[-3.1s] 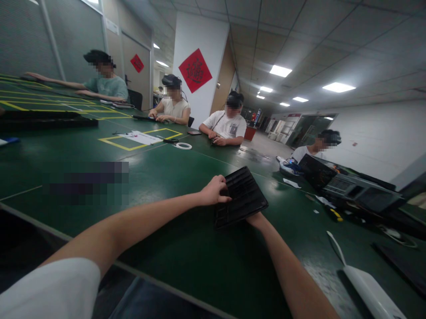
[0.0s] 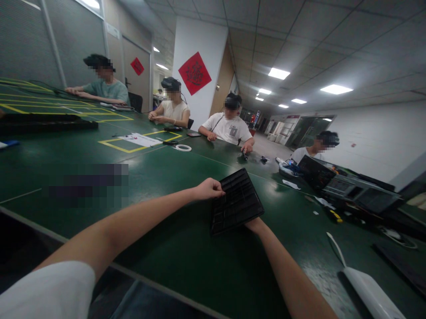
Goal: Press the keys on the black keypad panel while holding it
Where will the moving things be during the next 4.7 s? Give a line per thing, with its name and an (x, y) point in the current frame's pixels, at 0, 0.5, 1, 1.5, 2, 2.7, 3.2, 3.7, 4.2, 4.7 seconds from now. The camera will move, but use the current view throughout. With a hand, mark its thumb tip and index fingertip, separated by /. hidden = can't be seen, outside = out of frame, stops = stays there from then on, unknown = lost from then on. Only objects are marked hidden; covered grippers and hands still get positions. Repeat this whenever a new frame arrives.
black keypad panel: (236, 201) (237, 201) (237, 202) (237, 202) (238, 201) (237, 201) (238, 201) (182, 175) (221, 185) (234, 196)
small black device: hidden hidden hidden hidden hidden hidden hidden (288, 212) (243, 203) hidden
left hand: (226, 194)/(219, 196) (224, 192)/(219, 195) (221, 200)/(222, 201) (223, 199)/(225, 198) (220, 189)/(221, 188) (229, 200)/(225, 197) (228, 202)/(224, 195) (185, 176)/(176, 175) (215, 188)/(208, 185) (226, 198)/(222, 193)
right hand: (233, 207)/(228, 198) (234, 208)/(229, 195) (235, 211)/(230, 200) (235, 210)/(229, 199) (234, 207)/(228, 196) (234, 208)/(228, 196) (234, 208)/(230, 200) (287, 212)/(293, 211) (241, 207)/(240, 198) (230, 206)/(230, 197)

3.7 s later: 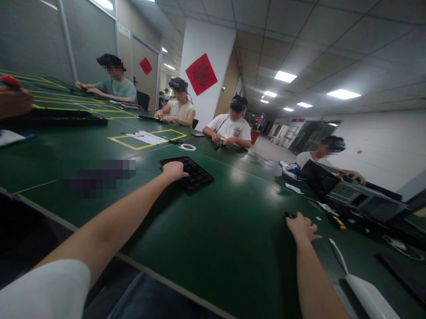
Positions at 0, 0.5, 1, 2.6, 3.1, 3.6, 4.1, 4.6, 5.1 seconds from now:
black keypad panel: (187, 174) (224, 185) (238, 197) (239, 202) stops
small black device: (290, 215) (246, 204) hidden hidden hidden hidden hidden hidden hidden
left hand: (190, 175)/(181, 174) (218, 187)/(212, 184) (230, 198)/(226, 193) (217, 186)/(217, 184) (225, 195)/(221, 194) (227, 198)/(223, 198) (225, 198)/(223, 200) (224, 195)/(223, 197) (230, 203)/(225, 197)
right hand: (289, 216)/(295, 214) (244, 208)/(243, 199) (234, 206)/(233, 197) unknown

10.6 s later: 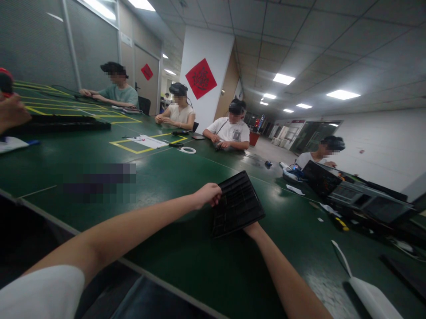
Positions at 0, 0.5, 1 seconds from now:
black keypad panel: (238, 205) (238, 204) (221, 184)
left hand: (222, 194)/(221, 195) (227, 209)/(225, 200) (214, 185)/(208, 186)
right hand: (231, 206)/(228, 198) (233, 205)/(232, 193) (259, 208)/(262, 196)

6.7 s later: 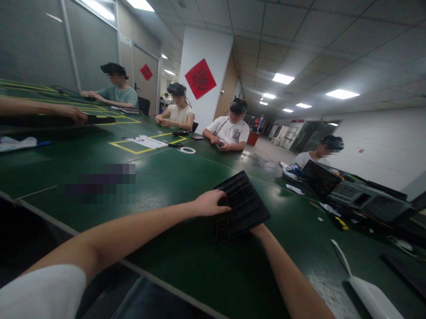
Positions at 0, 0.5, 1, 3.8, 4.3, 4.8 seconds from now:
black keypad panel: (241, 206) (221, 187) (193, 179) (238, 204) stops
small black device: hidden (257, 203) (277, 213) hidden hidden hidden
left hand: (230, 210)/(226, 199) (214, 190)/(208, 187) (193, 181)/(186, 179) (227, 202)/(225, 194) (218, 187)/(217, 193) (224, 195)/(222, 198)

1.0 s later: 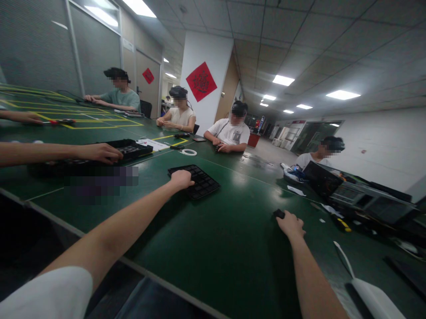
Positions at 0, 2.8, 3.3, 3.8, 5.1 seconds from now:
black keypad panel: (194, 181) (239, 205) stops
left hand: (195, 182)/(188, 180) (228, 203)/(227, 195) (220, 189)/(219, 194) (225, 197)/(223, 199) (228, 202)/(226, 201)
right hand: (278, 216)/(283, 211) (232, 208)/(230, 196) (233, 208)/(228, 194) unknown

